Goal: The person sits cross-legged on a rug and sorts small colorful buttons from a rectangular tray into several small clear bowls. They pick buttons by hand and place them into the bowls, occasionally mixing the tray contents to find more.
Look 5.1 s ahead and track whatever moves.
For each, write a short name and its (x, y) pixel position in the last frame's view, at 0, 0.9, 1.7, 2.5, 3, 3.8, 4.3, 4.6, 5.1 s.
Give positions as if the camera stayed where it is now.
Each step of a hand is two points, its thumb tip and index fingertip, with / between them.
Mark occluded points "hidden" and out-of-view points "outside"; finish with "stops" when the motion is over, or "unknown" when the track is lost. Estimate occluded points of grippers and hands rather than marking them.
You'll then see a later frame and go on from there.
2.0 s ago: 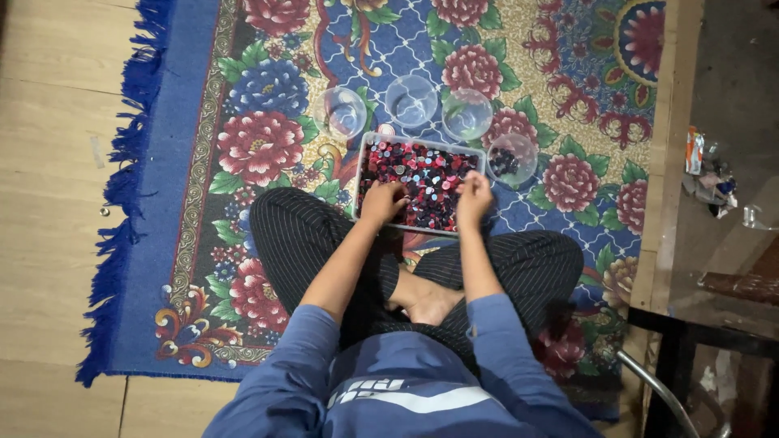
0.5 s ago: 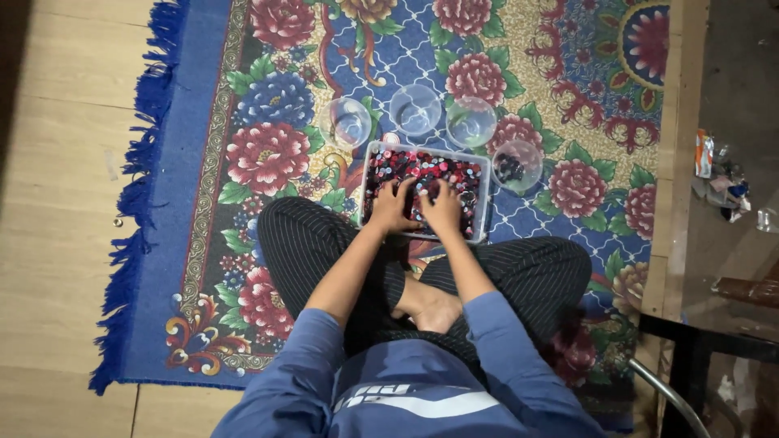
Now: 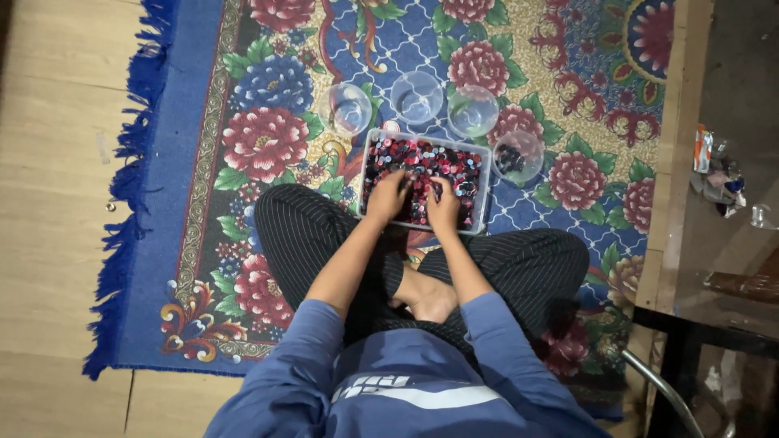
small dark button: hidden hidden hidden hidden hidden hidden (415, 188) (417, 185) (499, 156)
right hand: (431, 189)/(432, 178) (431, 185)/(433, 178) (432, 185)/(436, 181) (425, 187)/(434, 189) (433, 183)/(437, 181) (421, 183)/(419, 174) (422, 190)/(419, 179) (422, 193)/(422, 177) (487, 163)/(498, 152)

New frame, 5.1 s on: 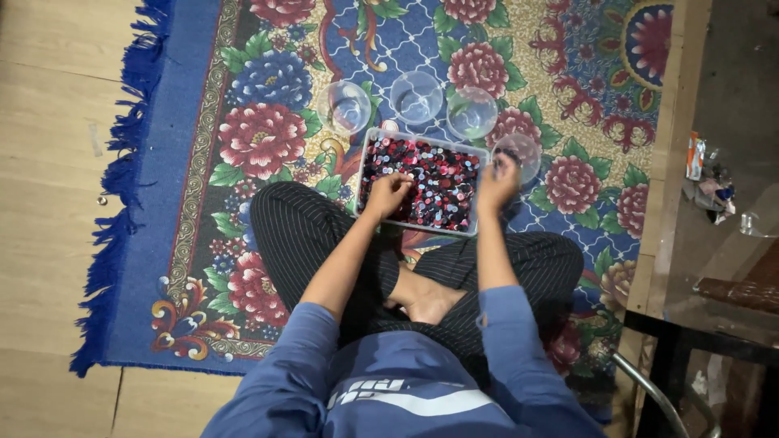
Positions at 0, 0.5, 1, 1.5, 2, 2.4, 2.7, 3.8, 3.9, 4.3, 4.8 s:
right hand: (486, 166)/(498, 155) (423, 191)/(422, 183) (483, 170)/(485, 166) (427, 185)/(432, 172) (424, 191)/(422, 184) (417, 192)/(415, 187) (420, 193)/(418, 184) (432, 186)/(433, 179) (433, 187)/(433, 179) (426, 189)/(432, 184) (443, 184)/(438, 180)

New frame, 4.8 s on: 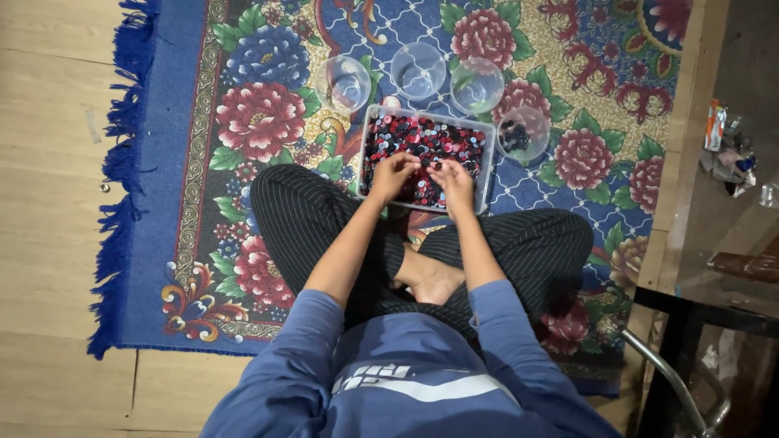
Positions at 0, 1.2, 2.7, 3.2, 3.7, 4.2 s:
small dark button: (431, 167) (525, 138) hidden hidden hidden hidden
left hand: (420, 166)/(421, 159) (399, 166)/(390, 144) (411, 161)/(407, 148) (397, 162)/(395, 140) (410, 158)/(410, 152) (417, 150)/(412, 145)
right hand: (445, 165)/(440, 160) (518, 138)/(534, 132) (437, 160)/(447, 148) (438, 170)/(438, 157) (424, 161)/(428, 153) (426, 163)/(426, 157)

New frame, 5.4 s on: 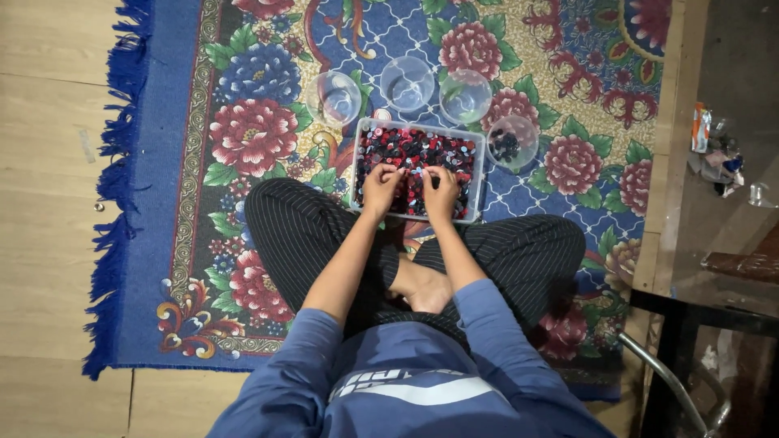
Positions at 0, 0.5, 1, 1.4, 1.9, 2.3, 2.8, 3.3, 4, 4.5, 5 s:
small dark button: (422, 172) (479, 151) hidden hidden hidden hidden hidden hidden hidden hidden hidden
small dark button: hidden hidden hidden (413, 176) (426, 175) (430, 175) (458, 161) hidden hidden hidden hidden
small dark button: hidden hidden hidden hidden hidden hidden hidden hidden (414, 174) (461, 165) (503, 154)
left hand: (404, 171)/(399, 171) (404, 176)/(401, 171) (405, 174)/(401, 171) (414, 186)/(414, 179) (405, 177)/(404, 167) (404, 176)/(403, 168) (409, 178)/(406, 170) (407, 178)/(404, 171) (410, 183)/(412, 172) (409, 179)/(410, 173) (405, 176)/(403, 172)
right hand: (424, 171)/(426, 169) (475, 153)/(481, 147) (449, 162)/(450, 156) (416, 179)/(415, 175) (427, 176)/(427, 172) (430, 176)/(431, 172) (455, 162)/(456, 158) (471, 152)/(478, 146) (417, 179)/(417, 176) (460, 165)/(464, 161) (493, 156)/(508, 151)

